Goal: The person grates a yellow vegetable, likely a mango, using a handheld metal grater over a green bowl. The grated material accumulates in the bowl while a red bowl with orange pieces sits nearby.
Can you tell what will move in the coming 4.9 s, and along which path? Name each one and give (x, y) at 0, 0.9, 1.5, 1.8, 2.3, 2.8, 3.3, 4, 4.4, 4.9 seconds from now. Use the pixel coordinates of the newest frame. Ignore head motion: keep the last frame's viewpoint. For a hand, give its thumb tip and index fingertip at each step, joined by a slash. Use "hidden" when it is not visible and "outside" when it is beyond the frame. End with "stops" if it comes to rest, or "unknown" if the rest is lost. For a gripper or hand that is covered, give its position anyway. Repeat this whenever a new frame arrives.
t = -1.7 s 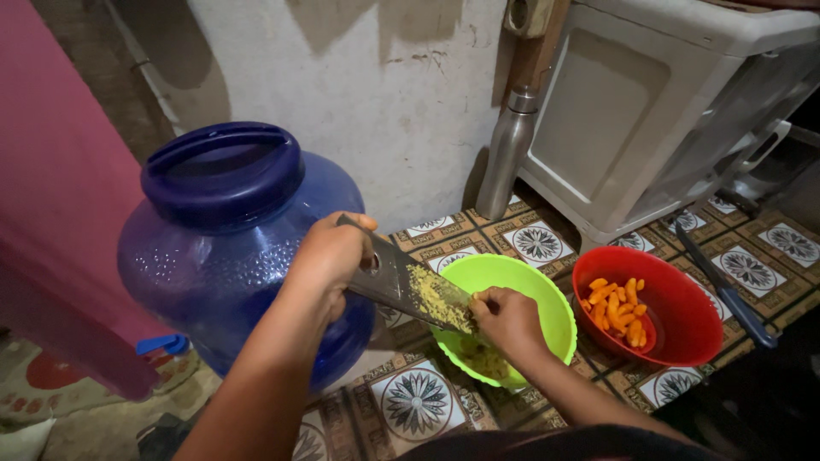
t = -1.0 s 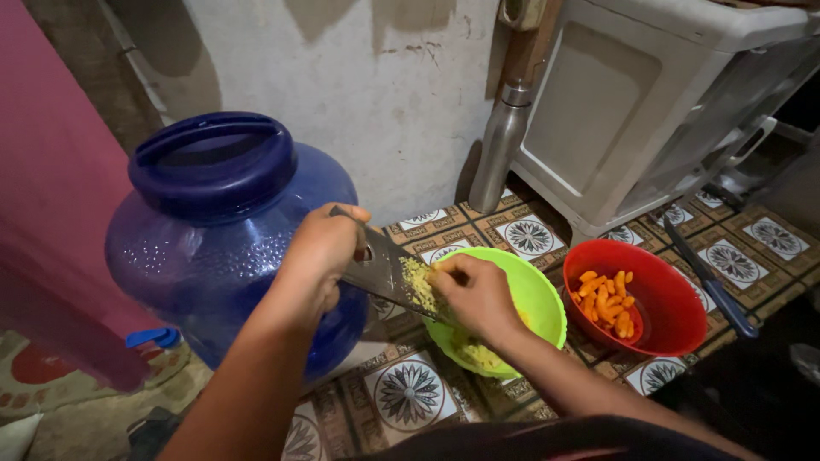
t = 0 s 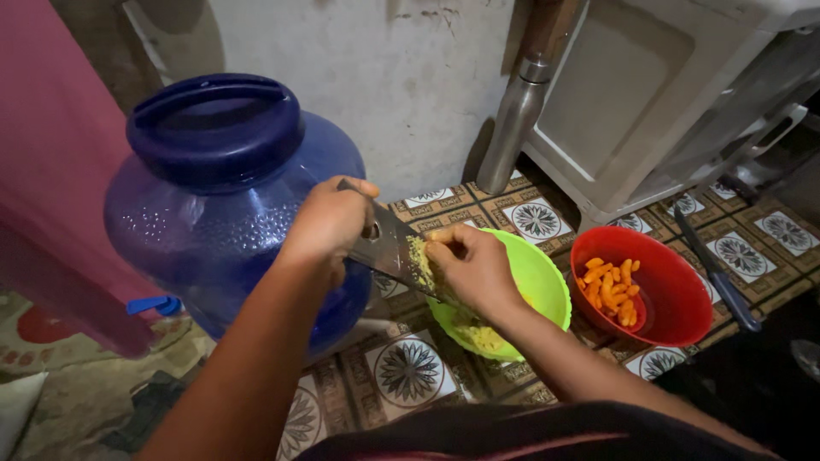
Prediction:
small yellow vegetable piece: (429, 243) (467, 272) (442, 258) (480, 279) (481, 274) (477, 274) (476, 272) (438, 261) (465, 266) (475, 267)
right hand: (438, 255)/(439, 251) (466, 269)/(467, 275) (451, 264)/(452, 266) (476, 276)/(478, 277) (471, 274)/(475, 276) (468, 275)/(471, 279) (467, 272)/(472, 274) (447, 264)/(447, 267) (461, 268)/(464, 272) (467, 267)/(467, 268)

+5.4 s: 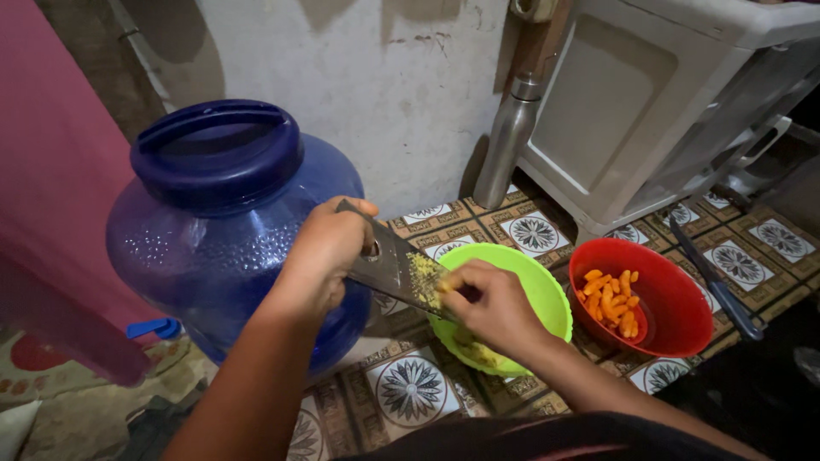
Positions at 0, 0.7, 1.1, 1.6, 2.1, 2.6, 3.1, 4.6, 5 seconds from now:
small yellow vegetable piece: (445, 284) (468, 292) (456, 283) (458, 284) (445, 280) (441, 278) (441, 280) (439, 270) (459, 281)
right hand: (443, 295)/(447, 295) (469, 298)/(469, 290) (457, 287)/(456, 280) (469, 290)/(462, 281) (459, 288)/(457, 281) (457, 286)/(456, 280) (458, 287)/(457, 282) (451, 279)/(451, 275) (460, 285)/(457, 284)

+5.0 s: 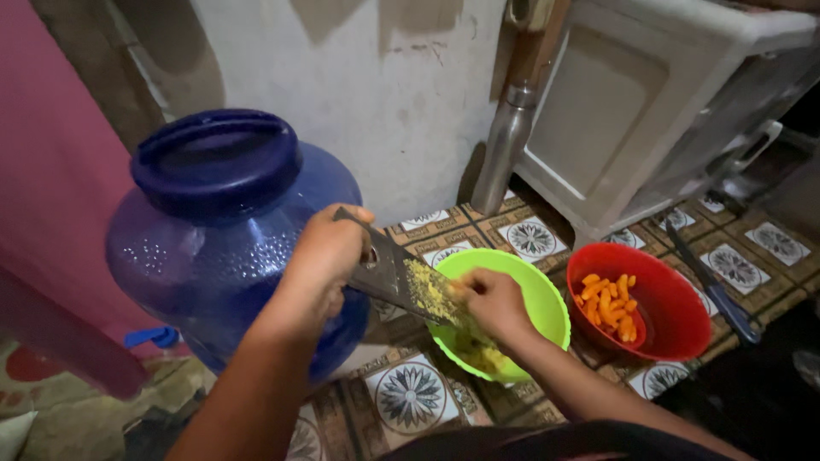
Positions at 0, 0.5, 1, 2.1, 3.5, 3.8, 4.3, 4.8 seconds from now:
small yellow vegetable piece: (456, 289) (462, 294) (462, 296) (439, 291) (465, 293) (462, 294) (431, 273) (444, 279)
right hand: (456, 293)/(454, 292) (461, 297)/(465, 296) (461, 298)/(460, 296) (455, 299)/(451, 296) (465, 299)/(464, 296) (466, 299)/(468, 291) (446, 284)/(441, 276) (450, 286)/(448, 279)

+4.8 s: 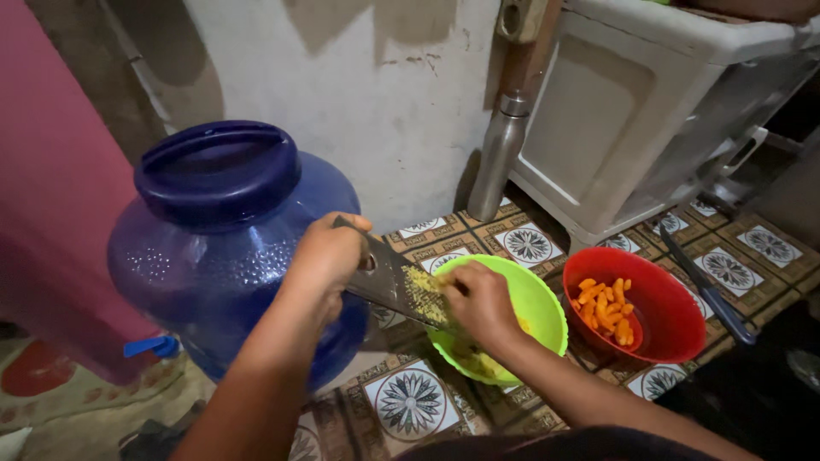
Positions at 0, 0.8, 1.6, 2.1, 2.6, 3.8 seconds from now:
flat metal grater: (404, 287) (411, 281) (414, 281) (410, 280) (408, 280) (420, 287)
small yellow vegetable piece: (443, 283) (470, 292) (468, 297) (472, 296) (444, 290) hidden
right hand: (449, 289)/(447, 283) (470, 293)/(467, 293) (470, 295)/(467, 291) (469, 303)/(471, 299) (454, 297)/(449, 291) (532, 290)/(526, 280)

